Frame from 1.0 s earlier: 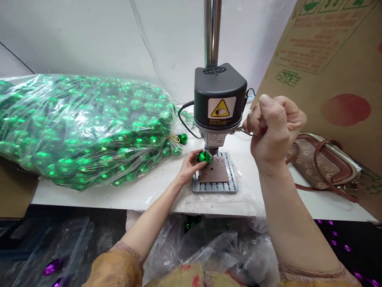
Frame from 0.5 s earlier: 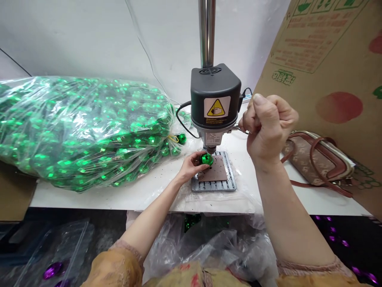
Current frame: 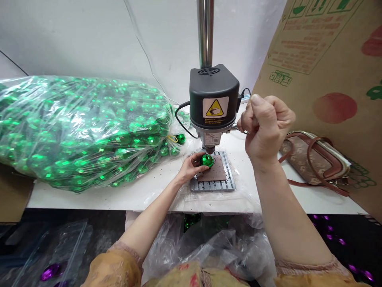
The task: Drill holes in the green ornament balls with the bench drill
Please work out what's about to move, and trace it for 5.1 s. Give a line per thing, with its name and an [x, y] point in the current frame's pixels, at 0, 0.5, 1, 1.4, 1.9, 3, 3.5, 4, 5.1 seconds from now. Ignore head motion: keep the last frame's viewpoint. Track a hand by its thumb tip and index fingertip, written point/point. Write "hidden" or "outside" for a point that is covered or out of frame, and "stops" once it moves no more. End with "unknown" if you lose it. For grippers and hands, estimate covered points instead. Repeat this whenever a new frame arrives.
green ornament ball: [207, 160] [210, 165] [210, 164] [210, 164] [211, 165] [208, 237] hidden hidden hidden
green ornament ball: [180, 139] [180, 139] [180, 139] [180, 139] [180, 139] [180, 139] [180, 139] [184, 138] [209, 163]
bench drill feed lever: [241, 126] [240, 126] [239, 129] [236, 132] [237, 134] [241, 120] [240, 118] [240, 117] [242, 120]
left hand: [209, 167]/[206, 153] [214, 171]/[209, 158] [216, 170]/[208, 159] [217, 170]/[209, 160] [217, 170]/[209, 160] [206, 251]/[214, 239] [189, 195]/[196, 198] [186, 141]/[188, 138] [213, 168]/[206, 158]
right hand: [255, 95]/[255, 125] [254, 95]/[258, 127] [254, 104]/[259, 134] [254, 122]/[259, 146] [248, 136]/[257, 155] [249, 82]/[256, 113] [248, 86]/[258, 114] [249, 85]/[256, 113] [253, 72]/[256, 111]

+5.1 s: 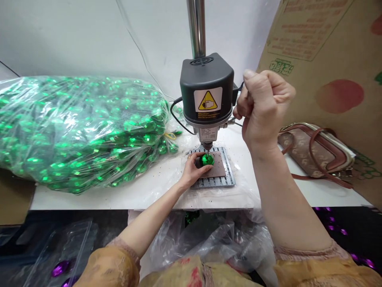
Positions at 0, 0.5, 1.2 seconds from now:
bench drill feed lever: [238, 113] [238, 119] [235, 125]
right hand: [248, 58]/[253, 102] [247, 82]/[255, 118] [249, 122]/[257, 145]

